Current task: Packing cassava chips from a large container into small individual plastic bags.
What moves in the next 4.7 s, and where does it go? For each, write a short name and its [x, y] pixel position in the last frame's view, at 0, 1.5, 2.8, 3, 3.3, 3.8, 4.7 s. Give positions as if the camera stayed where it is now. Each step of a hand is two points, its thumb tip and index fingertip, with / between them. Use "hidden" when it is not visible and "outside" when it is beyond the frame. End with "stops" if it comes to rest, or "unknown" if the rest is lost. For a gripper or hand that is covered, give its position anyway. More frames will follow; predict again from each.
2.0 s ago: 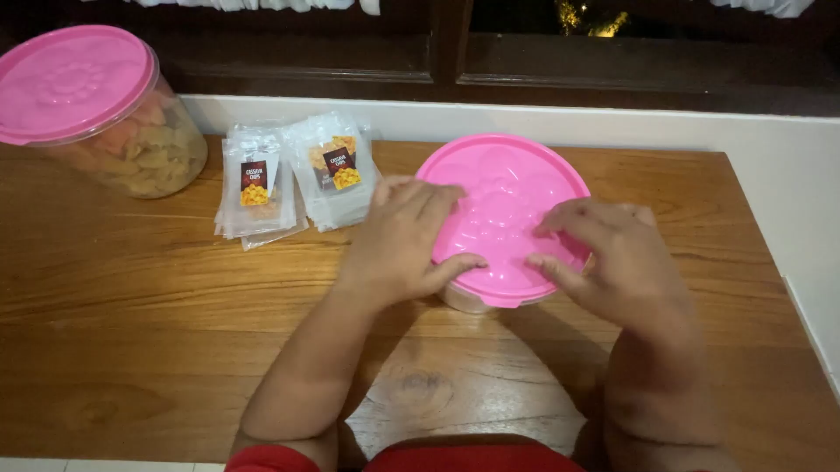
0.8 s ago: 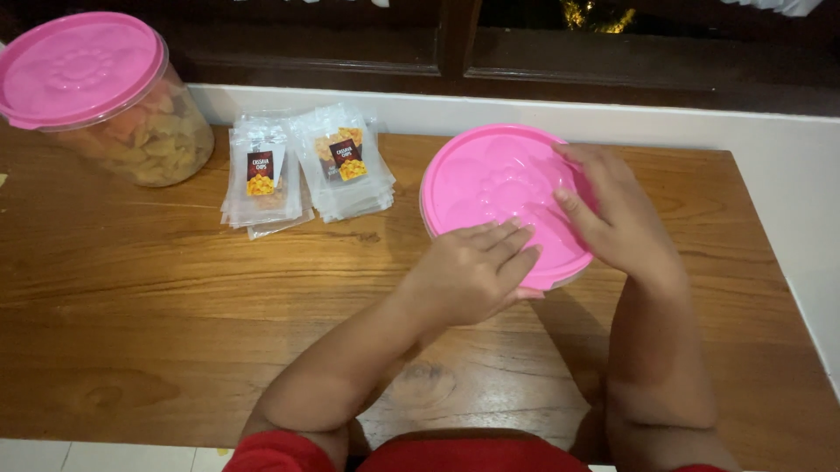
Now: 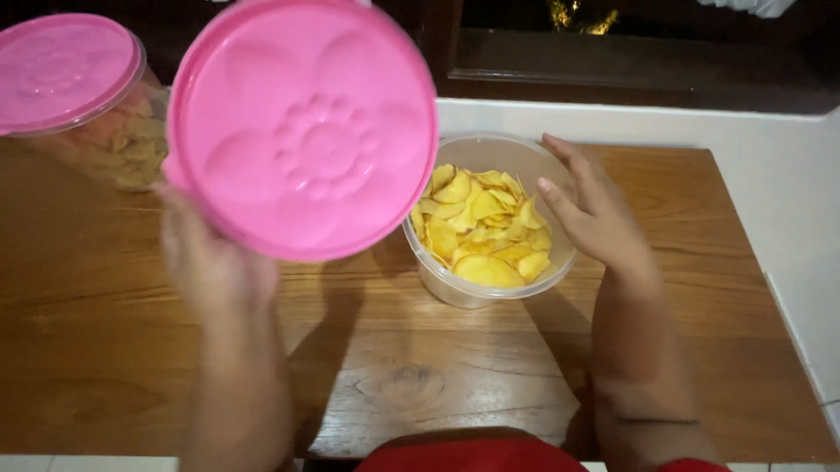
round pink lid: [303, 127] [137, 307] stops
clear labeled cassava chips bag: hidden [333, 163] [509, 194] [465, 227] [467, 216] [468, 216] [496, 198]
left hand: [161, 195]/[193, 158] [370, 196]/[310, 155] [449, 236]/[425, 228] [560, 344]/[506, 288] [545, 319]/[491, 285] [517, 308]/[504, 286] [514, 264]/[493, 274]
right hand: [539, 182]/[545, 134] [535, 198]/[535, 163] [605, 231]/[607, 184] [543, 301]/[514, 233] [546, 306]/[513, 237] [527, 297]/[507, 232] [512, 266]/[518, 283]

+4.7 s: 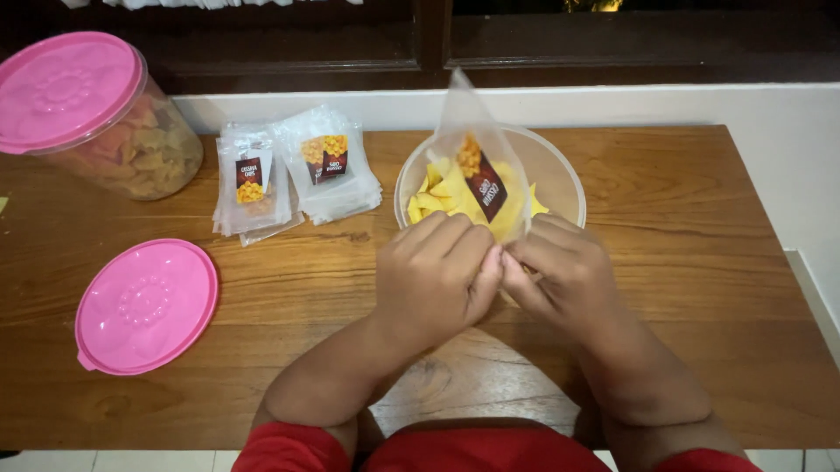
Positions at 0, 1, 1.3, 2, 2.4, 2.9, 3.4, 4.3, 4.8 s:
clear labeled cassava chips bag: [483, 184] [446, 231] [452, 236] [384, 230] [381, 234] [386, 215] [402, 222] [406, 223] [408, 220]
small bunch of yellow cassava chips: hidden hidden hidden hidden [468, 189] [488, 168] [501, 162] [477, 176] [473, 196]
left hand: [496, 250]/[478, 261] [525, 274]/[542, 234] [529, 268]/[542, 237] [434, 314]/[410, 176] [427, 324]/[413, 186] [459, 264]/[426, 163] [489, 255]/[442, 154] [495, 246]/[448, 152] [501, 249]/[449, 149]
right hand: [498, 252]/[507, 269] [495, 288]/[512, 250] [491, 283]/[504, 261] [500, 237]/[468, 189] [476, 217]/[453, 183] [492, 183]/[492, 161] [497, 185]/[508, 164] [488, 198]/[486, 165] [490, 204]/[504, 182]

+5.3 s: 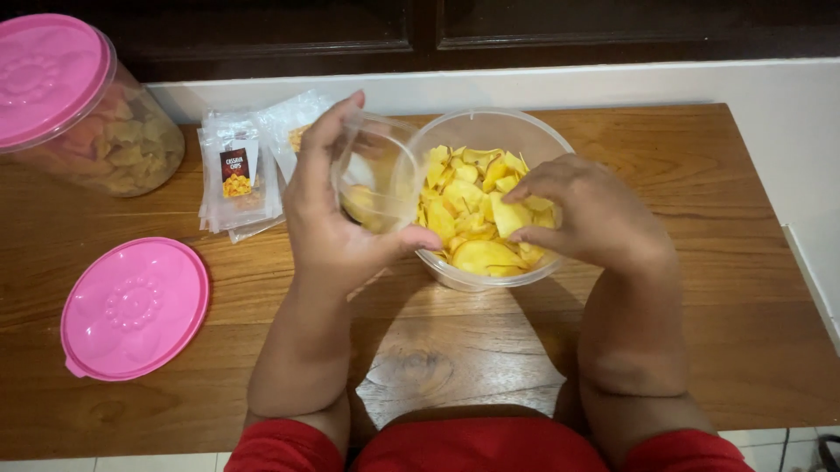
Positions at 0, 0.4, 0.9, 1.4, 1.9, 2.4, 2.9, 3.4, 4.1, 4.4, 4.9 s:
clear labeled cassava chips bag: [374, 181] [416, 195] [427, 221] [359, 180] [383, 188] [420, 195] [426, 207] [425, 205] [423, 209] [345, 211] [380, 203]
long yellow cassava chip: [509, 215] [507, 216] [501, 210] [371, 184] [383, 188] hidden hidden hidden hidden hidden hidden
round yellow cassava chips: hidden hidden hidden hidden [499, 228] [514, 167] [503, 187] [477, 197] hidden hidden hidden
left hand: [442, 246]/[353, 104] [482, 262]/[424, 125] [496, 290]/[474, 153] [397, 220]/[337, 91] [456, 255]/[370, 113] [481, 252]/[428, 123] [507, 260]/[462, 136] [507, 256]/[459, 139] [505, 254]/[463, 140] [371, 298]/[322, 103] [433, 275]/[367, 130]
right hand: [513, 240]/[508, 200] [535, 227]/[516, 214] [532, 196]/[561, 175] [495, 211]/[511, 204] [488, 242]/[488, 227] [533, 174]/[539, 164] [515, 195]/[526, 176] [490, 200]/[505, 168] [487, 206]/[455, 207] [529, 165]/[531, 144] [530, 199]/[488, 159]

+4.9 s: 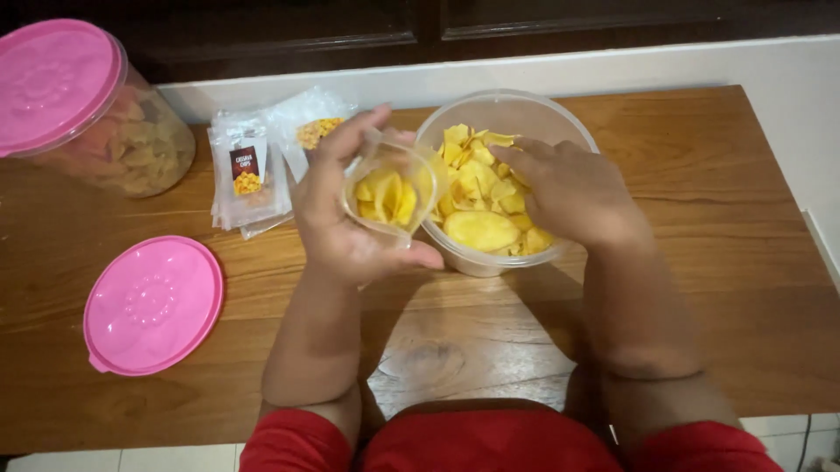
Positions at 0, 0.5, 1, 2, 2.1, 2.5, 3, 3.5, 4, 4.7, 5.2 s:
clear labeled cassava chips bag: [387, 194] [424, 205] [429, 198] [437, 210] [438, 210] [341, 211] [329, 186] [405, 199] [440, 219] [453, 217] [448, 209]
narrow yellow cassava chip: hidden [511, 157] [546, 138] hidden hidden hidden hidden hidden hidden hidden hidden
left hand: [441, 264]/[372, 122] [486, 279]/[436, 139] [500, 247]/[461, 137] [511, 258]/[488, 153] [515, 256]/[489, 152] [283, 227]/[345, 99] [327, 202]/[329, 97] [475, 267]/[409, 118] [510, 287]/[498, 164] [502, 309]/[493, 148] [512, 268]/[477, 142]
right hand: [537, 189]/[494, 150] [532, 165]/[516, 168] [553, 136]/[556, 126] [501, 253]/[449, 226] [496, 253]/[446, 226] [535, 195]/[522, 161] [514, 183]/[506, 152] [500, 235]/[482, 197] [492, 282]/[465, 244] [577, 279]/[506, 242] [538, 243]/[466, 222]

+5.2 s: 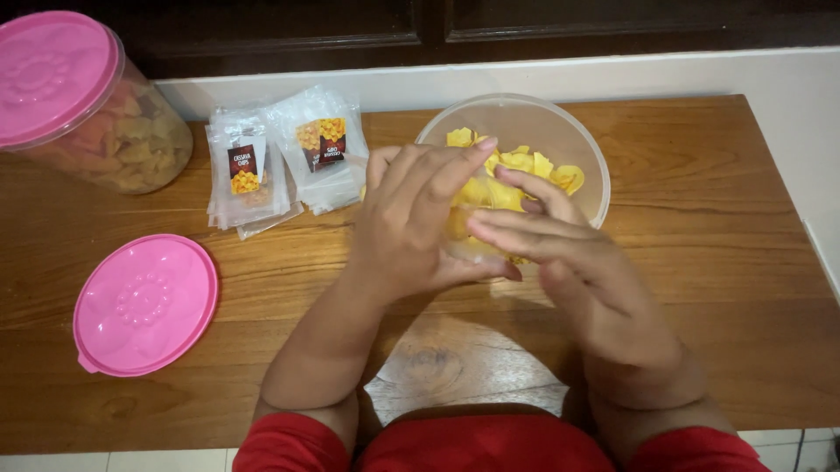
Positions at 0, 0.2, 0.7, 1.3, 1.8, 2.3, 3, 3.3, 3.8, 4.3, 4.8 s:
clear labeled cassava chips bag: [453, 216] [440, 216] [443, 215] [411, 187] [487, 253] [480, 233] [490, 268] [497, 269] [494, 275] [480, 250] [476, 244]
left hand: [517, 279]/[485, 148] [525, 269]/[499, 155] [531, 283]/[507, 160] [460, 267]/[376, 95] [472, 224]/[456, 136] [484, 258]/[489, 138] [496, 242]/[533, 195] [491, 241]/[535, 195] [504, 241]/[535, 212] [458, 213]/[499, 187] [470, 197]/[490, 172]
right hand: [548, 256]/[472, 231] [511, 288]/[445, 234] [499, 297]/[452, 249] [432, 269]/[447, 174] [544, 203]/[478, 160] [492, 234]/[493, 154] [509, 292]/[489, 240] [546, 291]/[497, 234] [523, 317]/[497, 263] [527, 239]/[532, 217] [513, 198]/[531, 218]

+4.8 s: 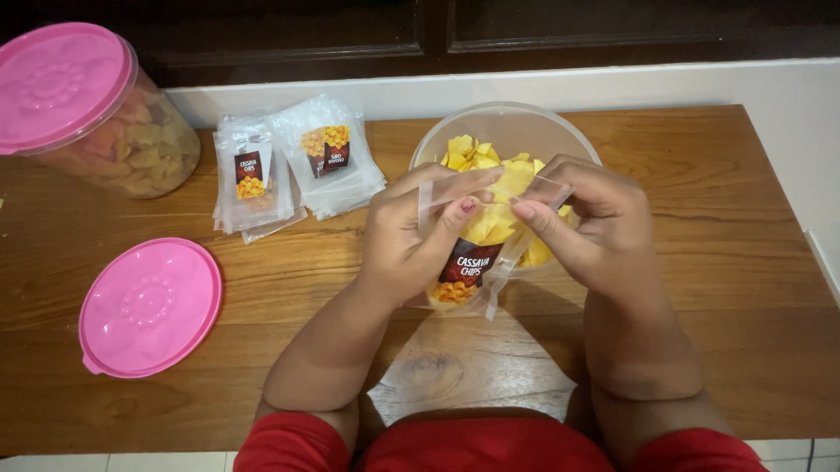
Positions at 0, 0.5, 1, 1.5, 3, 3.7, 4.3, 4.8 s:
clear labeled cassava chips bag: [476, 245] [488, 248] [479, 279] [484, 274] [478, 277] [492, 240] [476, 248] [480, 254]
left hand: [471, 198]/[491, 174] [466, 205]/[499, 200] [496, 257]/[496, 257] [499, 251]/[512, 243] [493, 247]/[470, 257] [483, 208]/[492, 182] [457, 199]/[486, 193] [461, 196]/[500, 191]
right hand: [513, 201]/[530, 220] [556, 189]/[542, 164] [558, 268]/[524, 257] [513, 273]/[504, 257] [524, 298]/[512, 277] [532, 188]/[517, 202] [507, 201]/[512, 206] [497, 207]/[515, 214]

